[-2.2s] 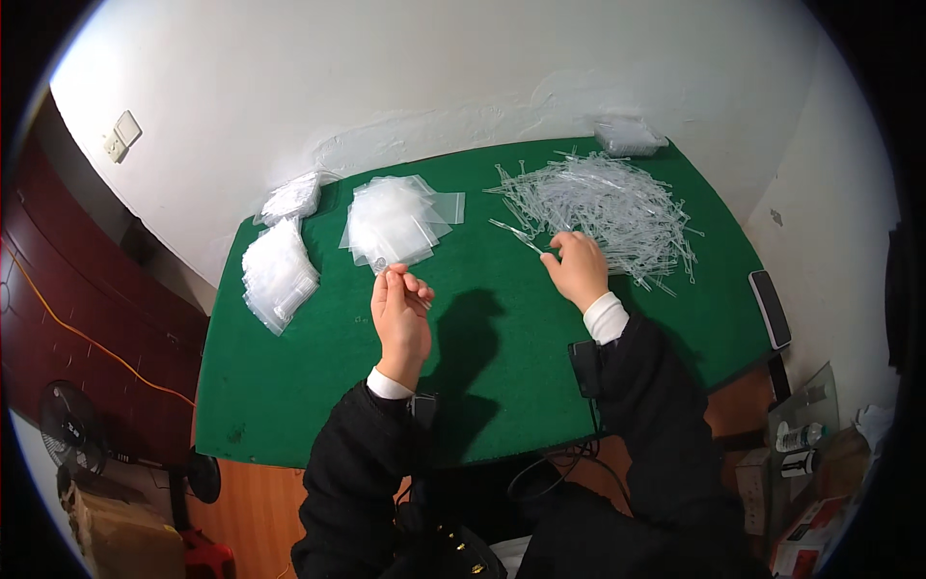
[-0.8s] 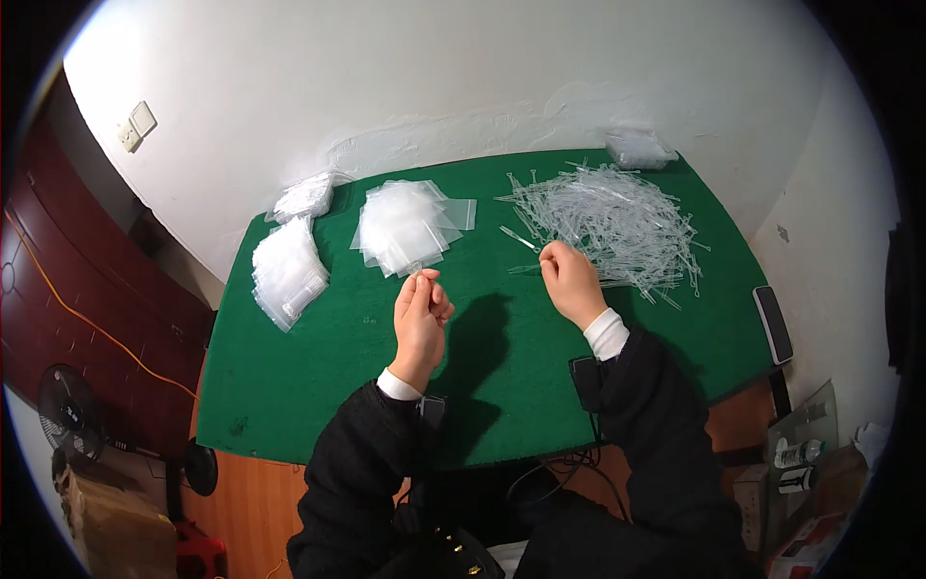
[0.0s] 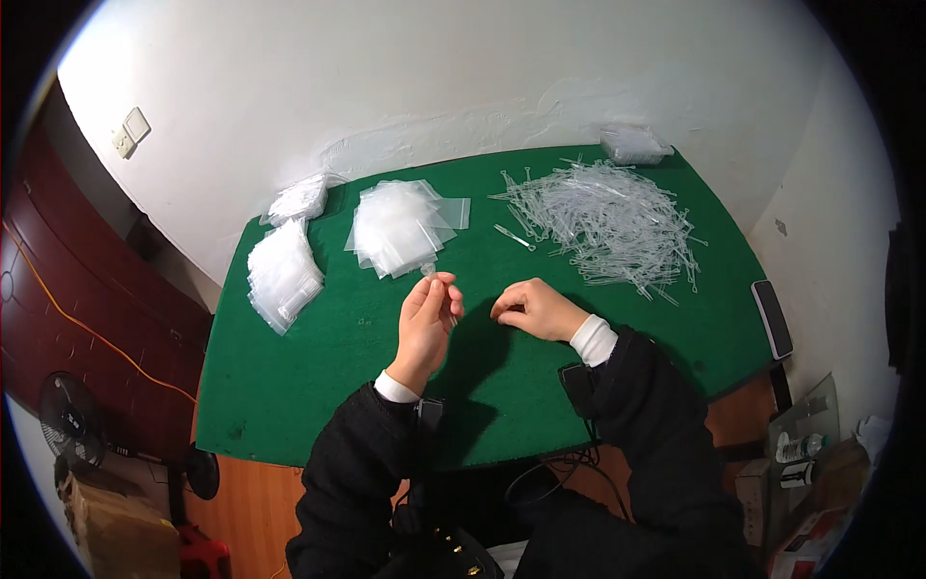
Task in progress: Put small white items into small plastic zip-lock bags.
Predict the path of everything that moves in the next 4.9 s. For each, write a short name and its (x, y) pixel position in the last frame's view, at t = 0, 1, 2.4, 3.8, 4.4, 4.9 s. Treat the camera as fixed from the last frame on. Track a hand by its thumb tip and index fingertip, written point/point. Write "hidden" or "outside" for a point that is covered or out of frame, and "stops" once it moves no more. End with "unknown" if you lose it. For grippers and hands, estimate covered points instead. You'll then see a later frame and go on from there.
bundle of clear plastic picks: (434, 284) (455, 287) (483, 297) (481, 296) (482, 302) (435, 286)
clear plastic pick: (492, 314) (472, 302) hidden hidden hidden hidden
left hand: (435, 279)/(452, 279) (452, 289)/(474, 283) (486, 305)/(500, 312) (478, 303)/(498, 306) (476, 303)/(492, 315) (434, 278)/(451, 283)
right hand: (503, 320)/(500, 317) (477, 315)/(469, 315) (487, 299)/(491, 302) (488, 295)/(487, 291) (488, 298)/(478, 287) (589, 262)/(587, 262)

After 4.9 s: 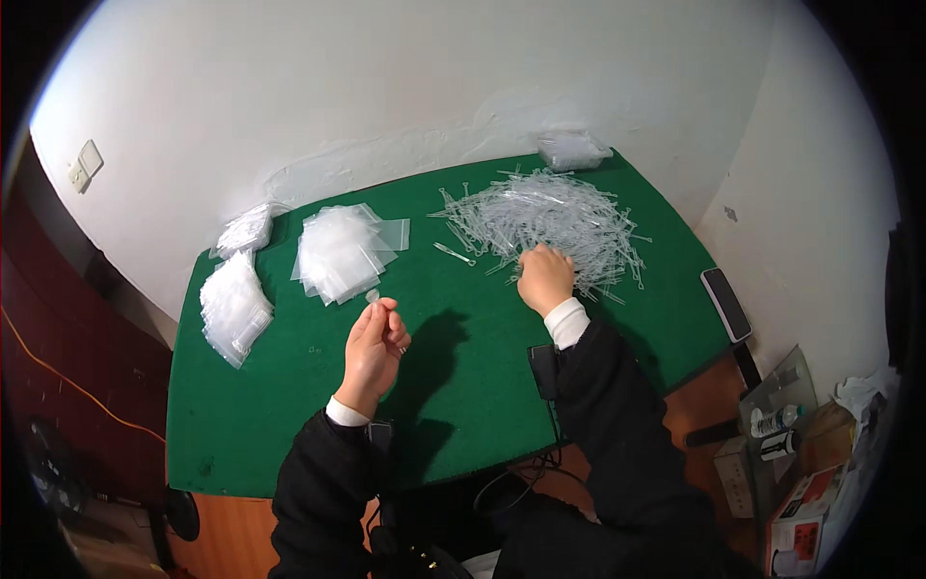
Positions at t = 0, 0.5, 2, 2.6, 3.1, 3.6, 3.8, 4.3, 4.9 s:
clear plastic pick: (518, 272) (483, 271) (409, 321) (405, 321) hidden hidden hidden hidden hidden
clear plastic pick: hidden hidden hidden hidden hidden hidden (498, 273) (446, 300) (417, 339)
left hand: (376, 301)/(392, 304) (382, 303)/(399, 305) (387, 313)/(409, 308) (389, 311)/(405, 317) (363, 302)/(378, 305) (359, 302)/(372, 302) (368, 302)/(380, 305) (370, 304)/(383, 309) (382, 306)/(399, 311)
right hand: (531, 270)/(529, 270) (476, 278)/(478, 277) (418, 334)/(420, 340) (421, 340)/(415, 340) (485, 281)/(483, 280) (512, 272)/(512, 275) (500, 270)/(501, 273) (460, 279)/(463, 266) (419, 348)/(422, 350)

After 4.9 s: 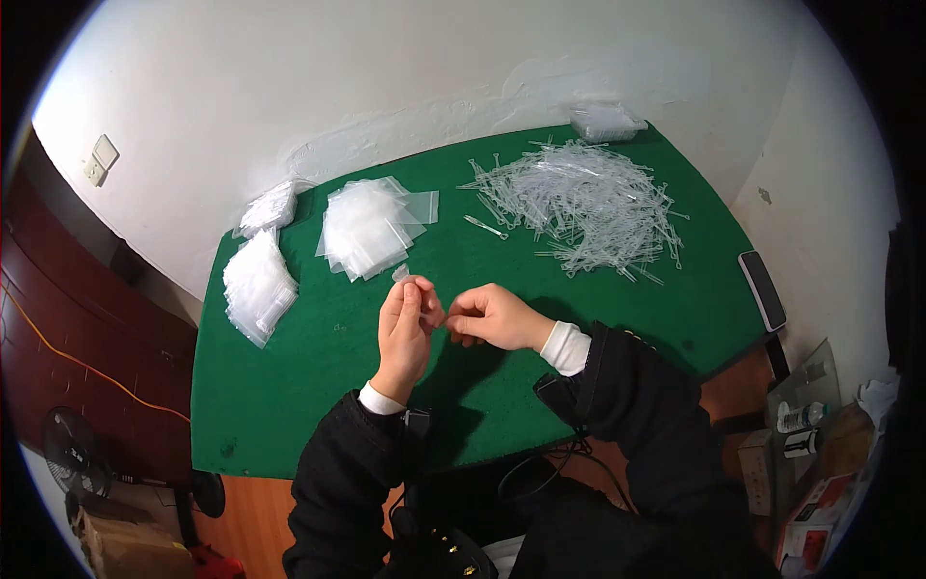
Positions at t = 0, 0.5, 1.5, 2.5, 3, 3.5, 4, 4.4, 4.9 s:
bundle of clear plastic picks: (411, 287) (414, 286) (423, 289) (404, 279) (404, 279) (399, 283) (397, 280) (385, 283) (395, 283)
clear plastic pick: (446, 317) (434, 297) (436, 298) hidden hidden hidden hidden hidden hidden
clear plastic pick: (485, 226) (485, 226) (485, 226) (483, 228) (466, 226) (475, 244) (445, 276) (444, 293) (412, 296)
left hand: (409, 282)/(427, 288) (409, 285)/(429, 289) (423, 290)/(447, 292) (404, 273)/(421, 272) (405, 275)/(419, 272) (396, 280)/(409, 278) (399, 277)/(414, 279) (383, 276)/(400, 278) (391, 278)/(410, 275)
right hand: (448, 326)/(450, 329) (447, 310)/(451, 322) (450, 313)/(457, 323) (489, 229)/(500, 223) (475, 232)/(481, 224) (470, 257)/(466, 223) (454, 272)/(444, 261) (458, 294)/(461, 294) (425, 300)/(426, 315)

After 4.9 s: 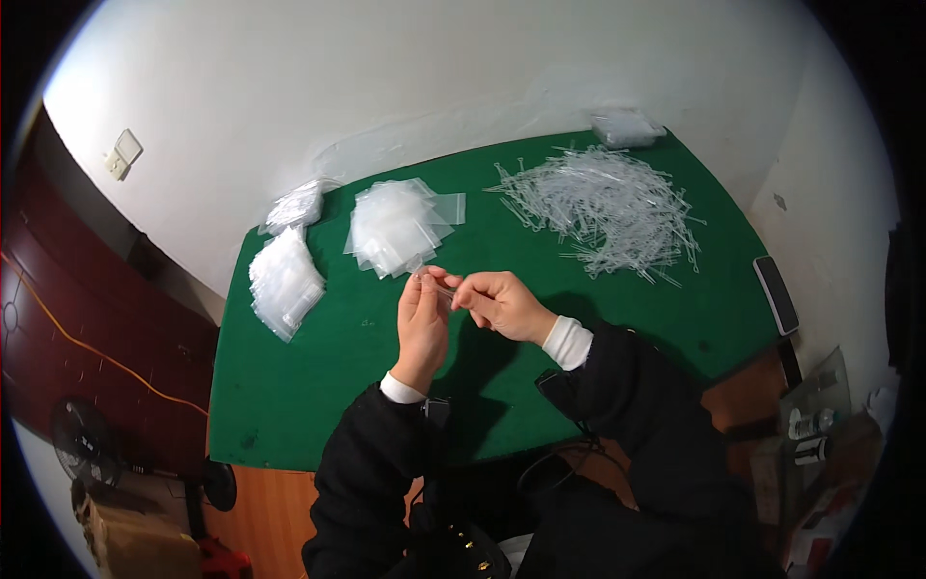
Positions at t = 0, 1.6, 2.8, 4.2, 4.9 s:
bundle of clear plastic picks: (427, 281) (404, 281) hidden (432, 278) (441, 285)
clear plastic pick: hidden hidden (577, 242) (453, 271) (458, 293)
left hand: (423, 275)/(442, 273) (398, 274)/(414, 271) unknown
right hand: (457, 297)/(456, 312) (486, 284)/(493, 288) (584, 240)/(585, 244) (472, 292)/(474, 311) (465, 303)/(459, 308)

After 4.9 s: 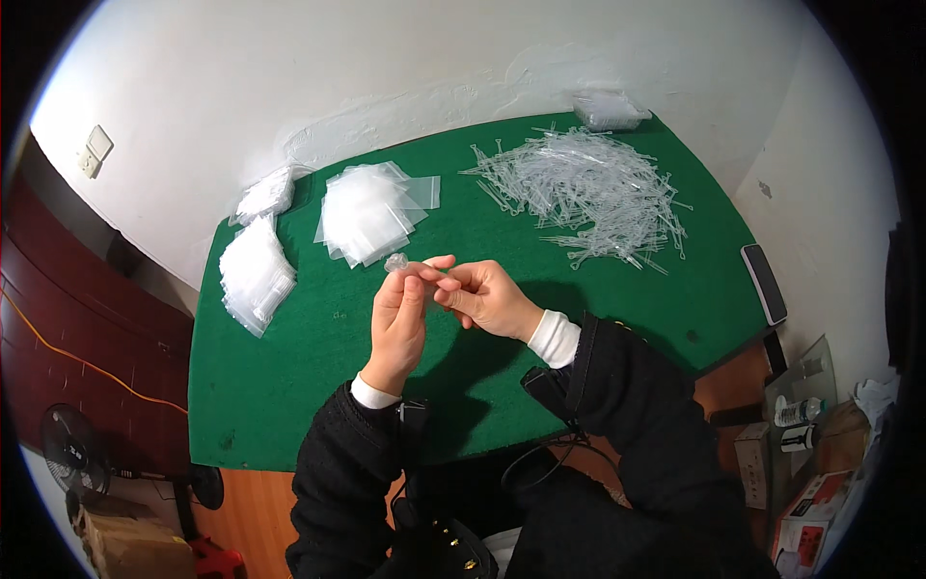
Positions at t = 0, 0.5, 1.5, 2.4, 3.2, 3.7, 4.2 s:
bundle of clear plastic picks: (411, 275) (407, 275) (374, 277) (369, 281) (305, 275) (303, 285) (319, 265)
left hand: (410, 277)/(436, 276) (404, 275)/(428, 279) (349, 264)/(365, 252) (349, 264)/(362, 256) (297, 266)/(309, 261) (288, 275)/(297, 269) (311, 259)/(323, 257)
right hand: (438, 293)/(432, 298) (436, 298)/(434, 302) (548, 557)/(515, 548) (528, 323)/(515, 313) (435, 192)/(433, 186) (378, 253)/(385, 224) (408, 245)/(406, 231)

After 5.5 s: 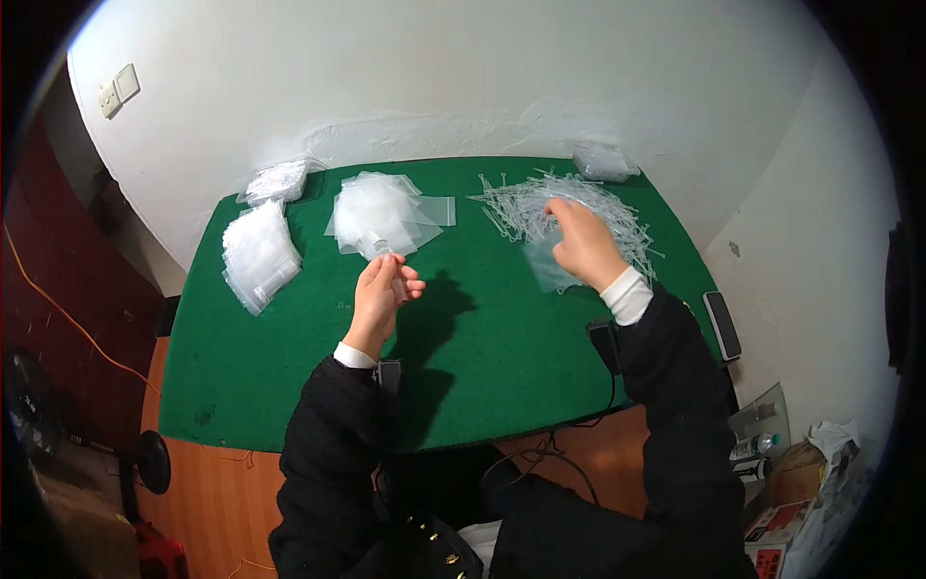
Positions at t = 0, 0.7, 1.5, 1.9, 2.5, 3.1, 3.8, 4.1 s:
bundle of clear plastic picks: (392, 269) (374, 256) (413, 271) (427, 275) (447, 327) (452, 332) (454, 264) (451, 279)
small clear zip-lock bag: (553, 263) (489, 305) (465, 286) (477, 283) (472, 366) (453, 371) (453, 284) (445, 283)
left hand: (386, 254)/(401, 261) (383, 255)/(389, 259) (407, 261)/(419, 263) (427, 272)/(436, 270) (451, 311)/(459, 325) (438, 325)/(438, 316) (422, 273)/(415, 264) (442, 296)/(437, 284)
right hand: (552, 244)/(547, 224) (488, 326)/(467, 284) (446, 305)/(449, 248) (448, 299)/(455, 244) (458, 283)/(447, 274) (460, 301)/(455, 303) (468, 274)/(464, 258) (464, 281)/(461, 278)

